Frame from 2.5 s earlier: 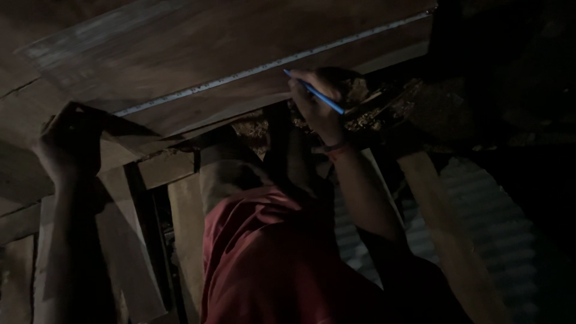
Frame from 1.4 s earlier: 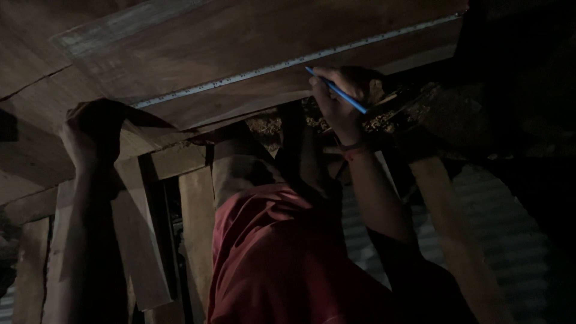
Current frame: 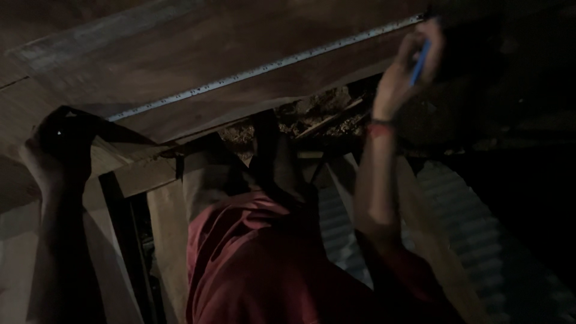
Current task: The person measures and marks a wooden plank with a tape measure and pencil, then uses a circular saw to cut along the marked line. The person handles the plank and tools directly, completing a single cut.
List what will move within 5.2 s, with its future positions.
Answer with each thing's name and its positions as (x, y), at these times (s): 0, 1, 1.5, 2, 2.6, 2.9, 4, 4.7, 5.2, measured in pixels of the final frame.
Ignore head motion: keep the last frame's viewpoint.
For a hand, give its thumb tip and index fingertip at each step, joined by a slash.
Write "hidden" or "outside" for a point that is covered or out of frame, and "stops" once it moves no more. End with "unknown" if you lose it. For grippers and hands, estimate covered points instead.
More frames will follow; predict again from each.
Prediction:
tape measure: (79, 124) (88, 109) (87, 110) (88, 109) (88, 107) (87, 107) (90, 116) stops
blue pencil: (419, 62) (327, 84) (323, 85) (325, 85) (325, 83) (322, 79) (316, 78) (315, 76) (311, 73)
left hand: (85, 121)/(78, 109) (91, 116)/(91, 123) (91, 113)/(93, 116) (87, 111)/(89, 119) (88, 109)/(85, 118) (86, 111)/(89, 122) (87, 113)/(88, 132) (84, 115)/(84, 129) (91, 114)/(89, 118)
right hand: (409, 42)/(421, 29) (307, 73)/(305, 65) (304, 73)/(302, 65) (305, 73)/(303, 66) (304, 72)/(303, 65) (299, 72)/(297, 67) (293, 68)/(292, 60) (293, 68)/(290, 60) (289, 67)/(287, 60)

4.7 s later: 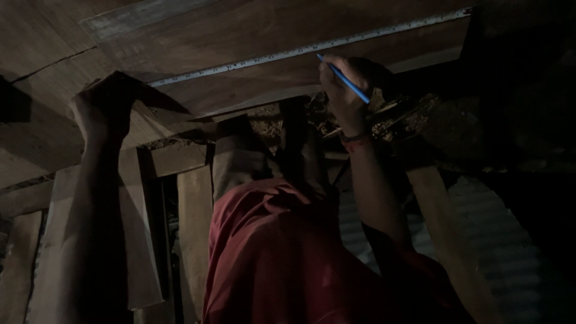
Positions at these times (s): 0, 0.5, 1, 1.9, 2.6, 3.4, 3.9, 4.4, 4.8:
wooden plank: (279, 40) (279, 40) (279, 40) (279, 40) (279, 40) (292, 47) (292, 48) (274, 43) (263, 20)
tape measure: (125, 87) (125, 87) (124, 89) (121, 109) (127, 122) hidden hidden (6, 142) (6, 142)
blue pencil: (344, 78) (341, 75) (341, 76) (464, 44) (462, 16) (452, 45) (446, 62) (435, 36) (421, 12)
metal try square: hidden hidden hidden hidden outside outside outside outside (171, 72)
left hand: (120, 86)/(117, 99) (126, 86)/(124, 89) (127, 81)/(131, 92) (128, 96)/(132, 96) (141, 95)/(135, 89) (123, 150)/(100, 143) (39, 123)/(30, 124) (69, 129)/(39, 134) (221, 141)/(213, 117)
right hand: (324, 67)/(322, 60) (320, 66)/(320, 59) (320, 66)/(318, 59) (454, 22)/(461, 15) outside (413, 35)/(420, 25) (415, 41)/(435, 30) (405, 14)/(419, 14) outside

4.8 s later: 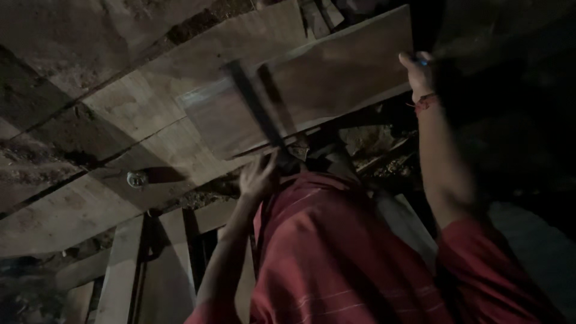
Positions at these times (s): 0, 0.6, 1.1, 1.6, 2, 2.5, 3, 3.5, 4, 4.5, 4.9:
wooden plank: (304, 83) (292, 96) (292, 101) (293, 97) (286, 97) (286, 100) (275, 104) (298, 107) stops
tape measure: (137, 178) (137, 178) (137, 178) (137, 178) (137, 178) (137, 178) (137, 178) (137, 178) (114, 204) (257, 169) (319, 143)
blue pencil: (421, 61) (338, 101) (259, 140) (146, 103) (143, 97) (250, 131) (312, 174) (321, 142) (280, 152) (278, 167) (359, 142)
metal try square: (256, 108) (286, 90) (291, 95) (278, 87) (276, 88) (282, 83) (279, 91) (125, 128) (116, 134) stops
left hand: (279, 172)/(275, 149) (288, 147)/(294, 129) (288, 148)/(297, 126) (284, 155)/(294, 133) (283, 156)/(293, 131) (282, 155)/(293, 130) (281, 156)/(290, 132) (168, 172)/(160, 157) (110, 169)/(89, 165) (266, 179)/(255, 168) (309, 155)/(299, 139)
right hand: (402, 54)/(416, 50) (348, 162)/(351, 171) (263, 152)/(266, 150) (163, 111)/(168, 111) (156, 99)/(157, 94) (252, 128)/(256, 114) (308, 164)/(311, 158) (311, 133)/(319, 122) (264, 155)/(274, 133) (265, 165)/(260, 153) (343, 149)/(345, 142)

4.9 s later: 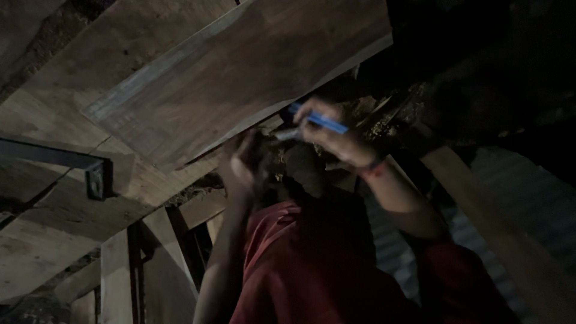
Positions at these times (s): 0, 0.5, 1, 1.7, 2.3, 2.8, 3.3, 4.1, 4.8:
tape measure: (261, 144) (169, 141) (167, 144) (159, 135) (152, 136) stops
blue pencil: (320, 120) (412, 0) (412, 1) (367, 65) (325, 79) (324, 74) (324, 75) (326, 73) (344, 52)
left hand: (261, 148)/(244, 129) (170, 138)/(164, 149) (166, 143)/(156, 139) (165, 133)/(157, 128) (157, 132)/(146, 130) (155, 133)/(143, 127) (151, 136)/(143, 127) (157, 134)/(144, 128) (159, 137)/(144, 129)
right hand: (301, 134)/(301, 123) outside outside (357, 55)/(350, 42) (305, 74)/(303, 71) (304, 70)/(302, 65) (305, 71)/(301, 64) (305, 66)/(302, 61) (333, 29)/(330, 12)

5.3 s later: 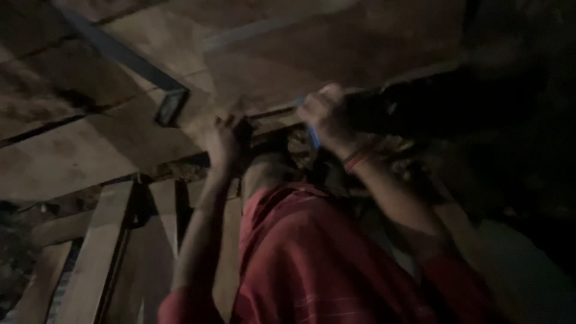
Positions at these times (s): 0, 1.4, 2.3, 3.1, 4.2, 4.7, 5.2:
wooden plank: (337, 52) (337, 52) (290, 10) outside outside hidden hidden
tape measure: (239, 129) (77, 90) stops
blue pencil: (311, 129) (150, 97) stops
metal try square: (128, 59) (78, 48) (273, 10) outside outside hidden hidden
left hand: (244, 131)/(240, 119) (112, 94)/(127, 97) (260, 88)/(272, 70) (296, 52)/(302, 32) (323, 69)/(334, 25) (323, 64)/(332, 21) (317, 62)/(327, 17)
right hand: (306, 113)/(300, 109) (250, 89)/(254, 96) (324, 53)/(328, 49) (332, 36)/(336, 24) (381, 81)/(389, 75) unknown

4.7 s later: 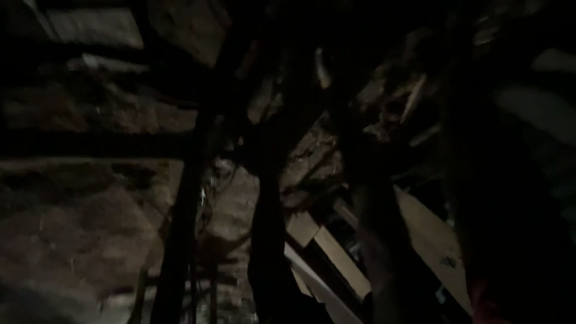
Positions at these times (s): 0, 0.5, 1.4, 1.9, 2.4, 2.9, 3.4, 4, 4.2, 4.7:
wooden plank: hidden hidden (130, 223) (146, 210) (157, 200) (161, 196) (172, 195) (160, 207) (159, 203) (184, 200)
metal try square: hidden hidden (127, 213) (144, 197) (155, 187) (163, 182) (177, 182) (171, 193) (166, 189) (197, 182)
teal circular saw: hidden hidden (391, 133) (364, 167) (304, 225) (380, 180) (363, 184) (274, 229) (285, 202) (374, 158)
left hand: (229, 195)/(180, 167) (219, 211)/(171, 178) (216, 252)/(170, 231) (225, 233)/(179, 212) (230, 228)/(190, 201) (231, 219)/(194, 194) (239, 216)/(201, 191) (231, 224)/(194, 200) (230, 222)/(192, 198) (237, 206)/(204, 191)

